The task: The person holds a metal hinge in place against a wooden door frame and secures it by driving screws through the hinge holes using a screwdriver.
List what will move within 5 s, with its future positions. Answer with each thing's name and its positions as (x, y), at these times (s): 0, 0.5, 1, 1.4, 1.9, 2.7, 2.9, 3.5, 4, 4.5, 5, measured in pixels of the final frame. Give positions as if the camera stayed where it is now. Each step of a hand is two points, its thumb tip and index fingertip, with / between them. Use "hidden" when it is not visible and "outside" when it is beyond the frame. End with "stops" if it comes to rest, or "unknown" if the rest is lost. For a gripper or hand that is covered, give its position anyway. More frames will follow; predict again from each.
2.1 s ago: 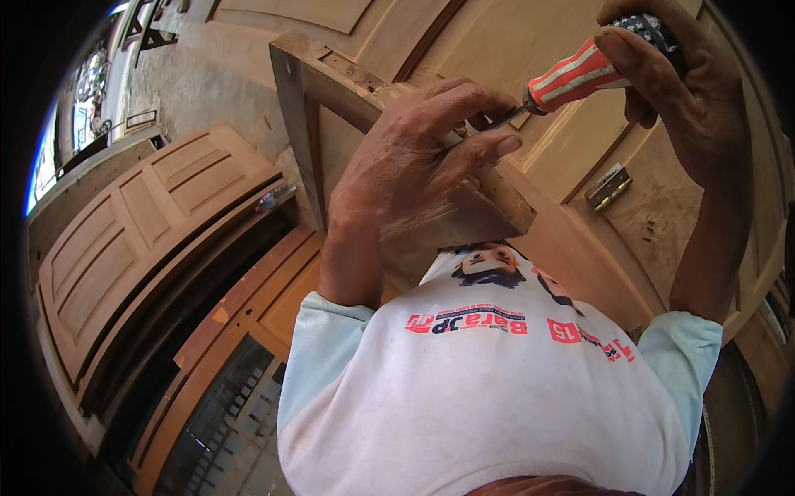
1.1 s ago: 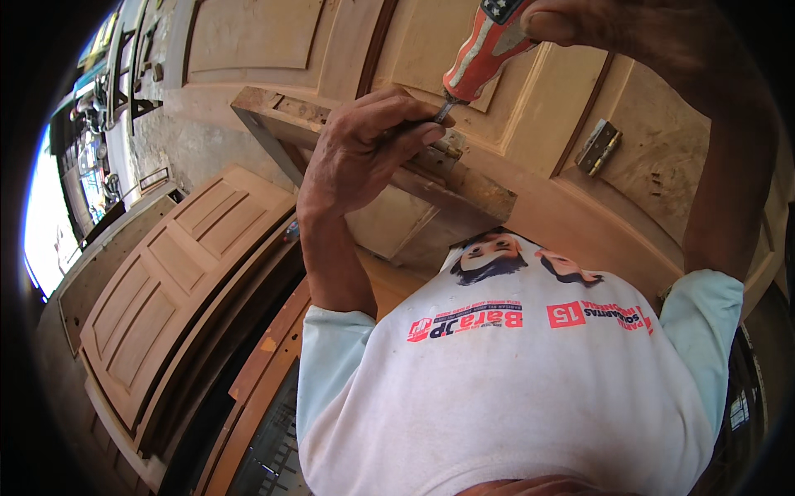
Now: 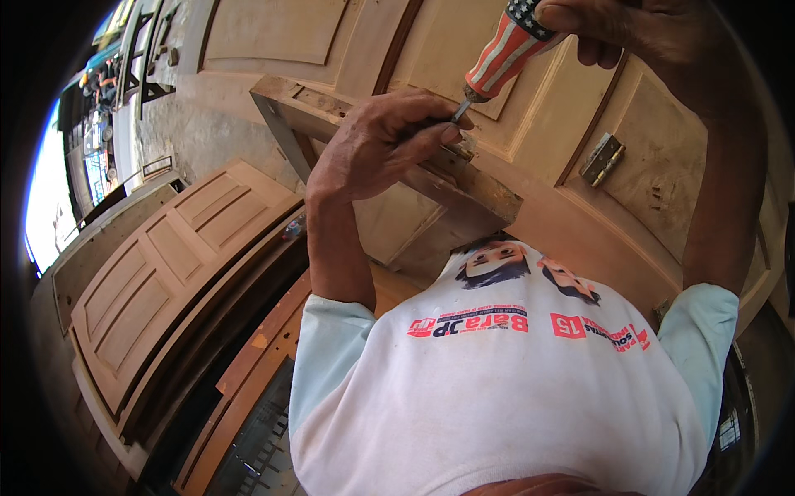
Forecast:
screwdriver with stars-and-stripes handle: (507, 52) (497, 49) (501, 40) (519, 62) (505, 56) (490, 60) (484, 54) (483, 61) (453, 70) (492, 73) (495, 70)
left hand: (450, 132)/(454, 124) (453, 132)/(454, 121) (452, 129)/(460, 120) (462, 130)/(462, 117) (461, 130)/(456, 121) (453, 130)/(460, 112) (455, 129)/(461, 112) (455, 130)/(462, 115) (434, 135)/(437, 119) (450, 127)/(455, 114) (453, 125)/(460, 116)
right hand: outside (489, 4)/outside outside outside (540, 14)/outside outside outside (467, 4)/outside (421, 1)/outside (520, 15)/(558, 9) (502, 10)/(558, 7)

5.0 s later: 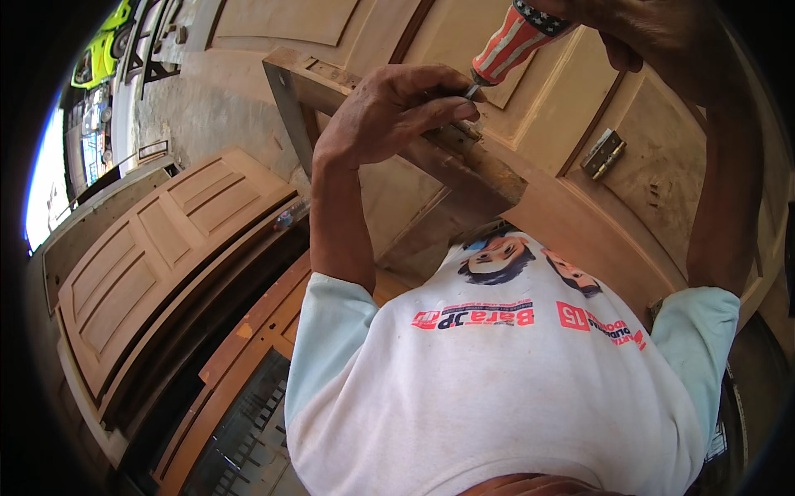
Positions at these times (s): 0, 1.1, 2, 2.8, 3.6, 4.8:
screwdriver with stars-and-stripes handle: (509, 45) (484, 45) (509, 64) (494, 50) (500, 66) (661, 53)
left hand: (459, 108)/(466, 101) (373, 64)/(369, 54) (378, 69)/(370, 55) (380, 67)/(367, 60) (368, 53)/(360, 41) (427, 151)/(432, 128)
right hand: outside (485, 21)/outside (561, 89)/(566, 41) (505, 76)/(565, 43) (508, 63)/(561, 37) (642, 63)/(659, 54)

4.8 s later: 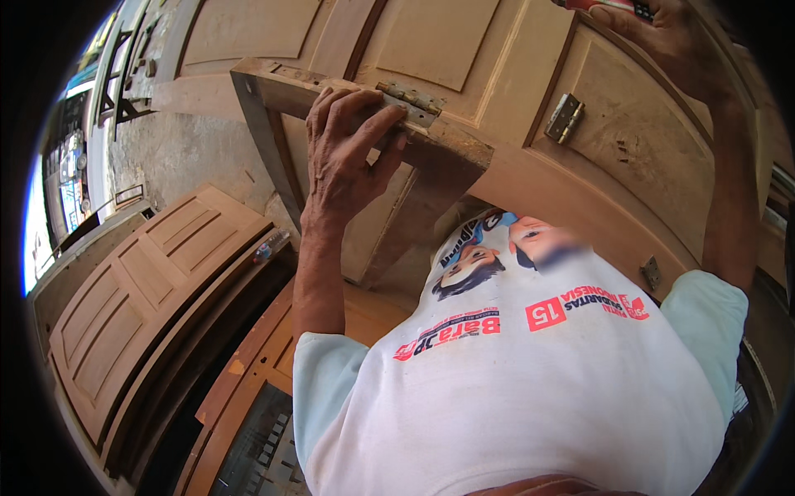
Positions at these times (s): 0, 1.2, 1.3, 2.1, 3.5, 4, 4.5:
screwdriver with stars-and-stripes handle: (602, 5) (601, 78) stops
brass butt hinge: (564, 118) (569, 107) (568, 106) (384, 67) (316, 70) (315, 73) (317, 50)
left hand: (396, 137)/(398, 111) (564, 145)/(568, 134) (563, 148)/(566, 134) (354, 91)/(358, 71) (301, 84)/(242, 75) (302, 85)/(239, 74) (299, 58)/(274, 41)
right hand: (588, 18)/(604, 12) (586, 105)/(584, 88) (586, 104)/(586, 84) (433, 67)/(415, 54) (323, 55)/(321, 46) (323, 54)/(318, 50) (312, 23)/(290, 19)

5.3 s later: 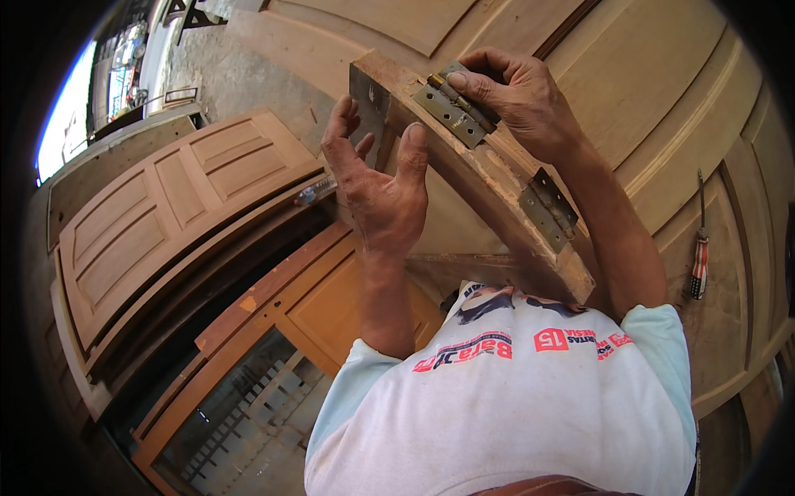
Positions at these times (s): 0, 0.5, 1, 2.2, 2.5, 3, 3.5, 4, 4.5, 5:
brass butt hinge: (456, 105) (457, 109) (457, 111) (460, 109) (459, 115) (458, 117) (454, 120) (467, 127) (469, 125) (472, 123)
small metal screw: hidden hidden hidden hidden (433, 90) (433, 106) (431, 104) hidden hidden hidden
left hand: (421, 129)/(354, 106) (448, 113)/(357, 83) (443, 114)/(353, 76) (445, 119)/(357, 76) (445, 126)/(357, 79) stops
right hand: (453, 74)/(448, 78) (454, 81)/(454, 86) (478, 61)/(473, 83) (557, 144)/(551, 136) (452, 95)/(444, 85) (446, 104)/(439, 98) (441, 103)/(444, 99) (437, 102)/(440, 90) (443, 100)/(447, 93) (446, 102)/(442, 92)

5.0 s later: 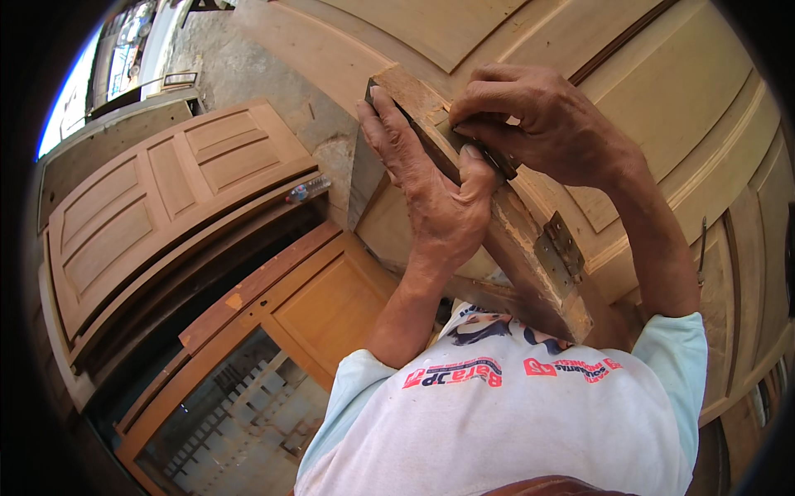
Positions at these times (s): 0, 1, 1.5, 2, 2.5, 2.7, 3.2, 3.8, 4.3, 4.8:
screwdriver with stars-and-stripes handle: (702, 254) (702, 254) (698, 279) (710, 293) (724, 237) (671, 195) (629, 117) (625, 96) (586, 64) (604, 58)
brass butt hinge: (492, 155) (494, 134) (479, 124) (470, 110) (478, 114) (487, 127) (487, 135) (491, 134) (486, 136) (495, 135)
left hand: (470, 155)/(373, 94) (472, 138)/(378, 78) (463, 130)/(440, 97) (459, 111)/(437, 87) (457, 118)/(441, 92) (466, 126)/(445, 98) (474, 137)/(448, 108) (473, 136)/(447, 107) (474, 141)/(448, 108) (480, 139)/(457, 104)
right hand: (470, 132)/(465, 118) (576, 120)/(570, 89) (661, 301)/(691, 287) (702, 298)/(710, 295) (727, 231)/(746, 204) (699, 173)/(719, 125) (682, 107)/(685, 64) (700, 101)/(674, 29) unknown

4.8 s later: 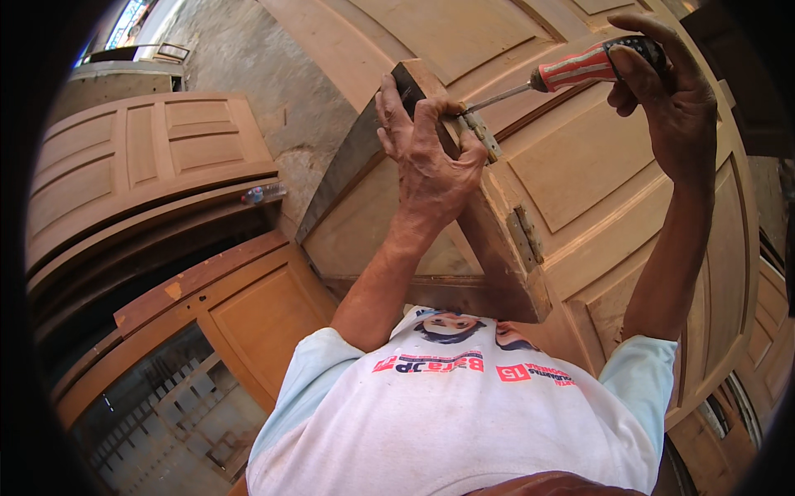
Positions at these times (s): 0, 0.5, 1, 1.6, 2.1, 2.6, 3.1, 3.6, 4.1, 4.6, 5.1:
screwdriver with stars-and-stripes handle: (574, 71) (567, 73) (567, 68) (565, 69) (567, 76) (573, 78) (574, 74) (579, 72) (580, 76) (580, 73) (593, 74)
left hand: (465, 136)/(453, 105) (459, 139)/(448, 109) (454, 136)/(438, 102) (447, 136)/(431, 103) (448, 137)/(432, 103) (450, 136)/(434, 102) (453, 136)/(437, 102) (450, 133)/(435, 99) (454, 134)/(440, 97) (454, 135)/(440, 100) (465, 130)/(452, 94)
right hand: (623, 57)/(608, 20) (617, 55)/(602, 22) (617, 40)/(595, 21) (626, 37)/(592, 18) (622, 44)/(592, 31) (611, 65)/(595, 38) (620, 41)/(600, 31) (618, 44)/(598, 33) (609, 61)/(594, 49) (605, 54)/(591, 53) (634, 47)/(606, 41)

